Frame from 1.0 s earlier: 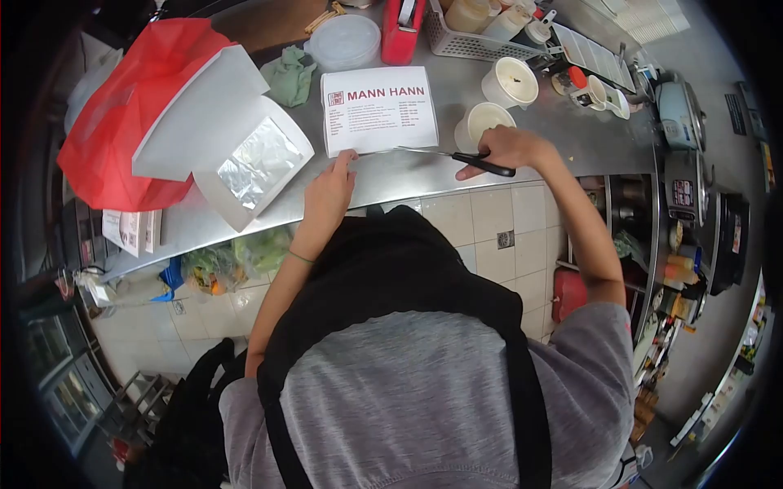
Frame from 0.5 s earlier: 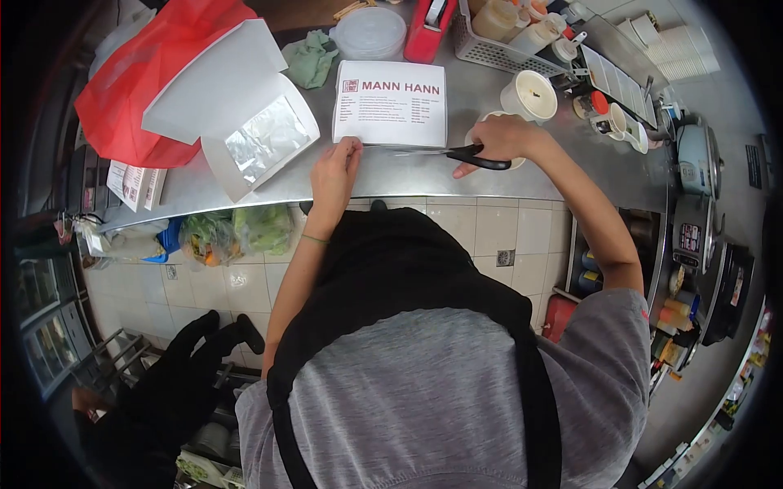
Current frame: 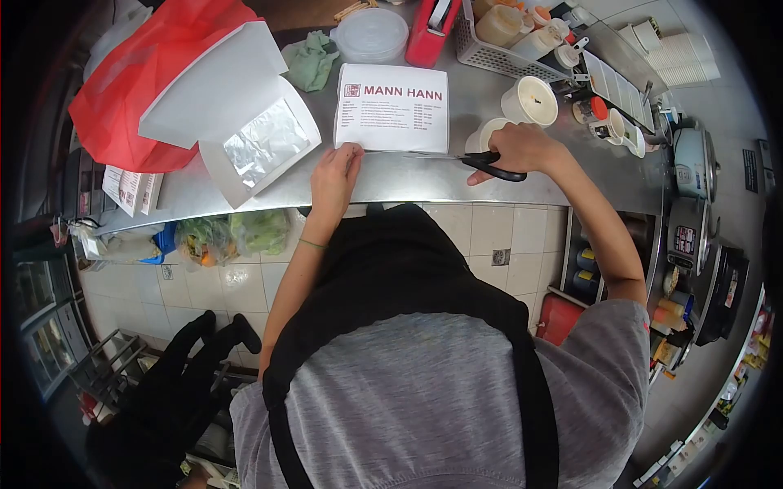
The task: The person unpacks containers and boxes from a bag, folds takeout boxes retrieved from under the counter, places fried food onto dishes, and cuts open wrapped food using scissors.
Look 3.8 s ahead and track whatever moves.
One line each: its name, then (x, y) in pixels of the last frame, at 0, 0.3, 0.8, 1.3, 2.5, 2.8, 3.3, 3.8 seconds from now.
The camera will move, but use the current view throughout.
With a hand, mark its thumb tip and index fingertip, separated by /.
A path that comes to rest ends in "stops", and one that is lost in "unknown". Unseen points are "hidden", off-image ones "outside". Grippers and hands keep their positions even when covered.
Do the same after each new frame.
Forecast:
black-handled scissors: (470, 160) (458, 158) (445, 159) (441, 157) (441, 155) (437, 159) (433, 153) (489, 100)
left hand: (359, 155)/(358, 151) (359, 156)/(358, 151) (360, 156)/(356, 150) (360, 155)/(357, 150) (357, 156)/(357, 151) (357, 157)/(357, 151) (360, 156)/(358, 151) (360, 144)/(374, 104)
right hand: (473, 185)/(514, 161) (463, 180)/(506, 159) (444, 177)/(488, 164) (436, 174)/(482, 162) (442, 172)/(479, 161) (442, 176)/(472, 160) (436, 166)/(471, 152) (502, 102)/(512, 98)

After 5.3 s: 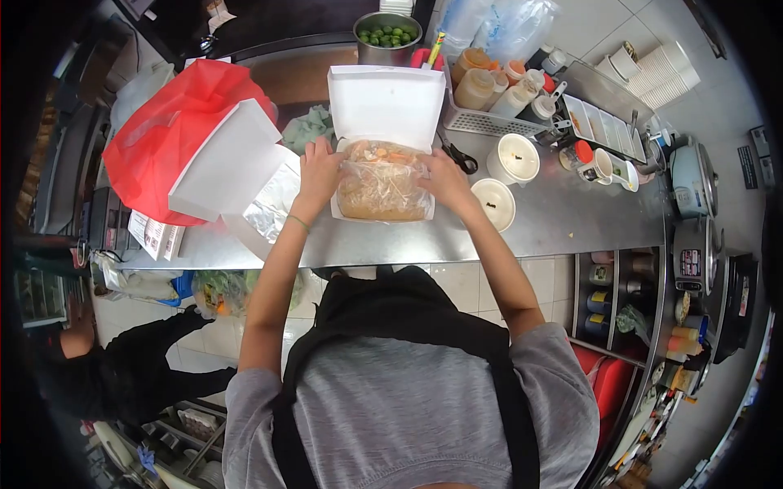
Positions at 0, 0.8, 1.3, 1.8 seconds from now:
right hand: (421, 174)/(423, 161) (423, 198)/(425, 186) (423, 168)/(429, 165) (415, 158)/(418, 155)

